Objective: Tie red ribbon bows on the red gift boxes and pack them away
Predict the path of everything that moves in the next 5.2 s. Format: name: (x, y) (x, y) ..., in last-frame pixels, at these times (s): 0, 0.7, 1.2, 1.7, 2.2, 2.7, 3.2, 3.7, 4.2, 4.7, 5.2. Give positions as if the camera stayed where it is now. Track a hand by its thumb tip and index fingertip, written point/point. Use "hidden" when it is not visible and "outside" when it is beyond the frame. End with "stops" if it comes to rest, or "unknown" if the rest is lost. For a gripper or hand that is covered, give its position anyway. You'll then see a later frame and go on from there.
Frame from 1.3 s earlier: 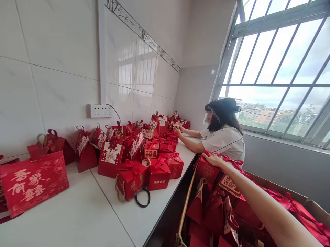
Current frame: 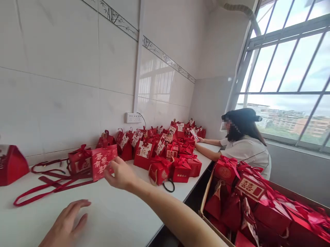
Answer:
red gift box with ribbon bow: hidden outside outside (95, 198) (80, 197) (80, 197) (79, 196) (83, 194) stops
right hand: (110, 171)/(110, 169) (93, 202)/(99, 208) (92, 202)/(99, 206) (112, 174)/(110, 168) (94, 200)/(104, 186) (94, 193)/(102, 193) (95, 189)/(106, 192) (103, 175)/(110, 182) (99, 178)/(107, 185) stops

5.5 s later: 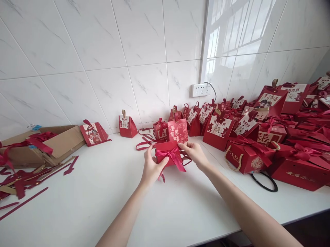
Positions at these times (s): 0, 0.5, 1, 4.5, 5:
left hand: (168, 156)/(155, 144) (165, 155)/(162, 147) (163, 154)/(164, 151) unknown
right hand: (177, 143)/(183, 150) (180, 141)/(178, 142) (175, 166)/(174, 136) unknown

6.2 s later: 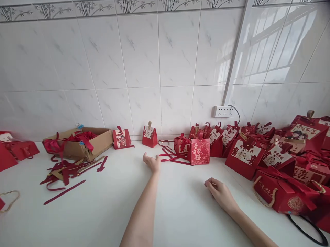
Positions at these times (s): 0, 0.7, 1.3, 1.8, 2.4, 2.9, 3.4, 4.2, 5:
triangular red gift box with white card and gold loop: (150, 137) (150, 137) (149, 141) (138, 144) (202, 183) (206, 185) stops
left hand: (156, 155)/(146, 152) (160, 142)/(154, 137) (152, 146)/(145, 138) (137, 151)/(133, 142) (193, 179)/(193, 171) (201, 184)/(196, 174) (202, 186)/(198, 176) stops
right hand: (207, 183)/(207, 191) (203, 187)/(205, 194) (205, 185)/(208, 191) (206, 186)/(209, 192) (221, 175)/(209, 175) (212, 184)/(212, 176) (223, 175)/(223, 164) (215, 168)/(212, 166) (213, 168)/(210, 168)

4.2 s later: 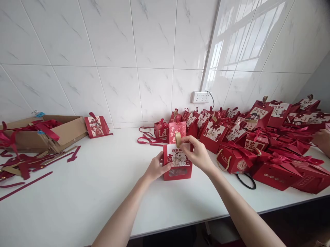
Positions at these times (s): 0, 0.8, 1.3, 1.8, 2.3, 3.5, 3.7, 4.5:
triangular red gift box with white card and gold loop: (177, 162) (177, 162) (178, 165) (206, 168) (249, 174) outside outside hidden

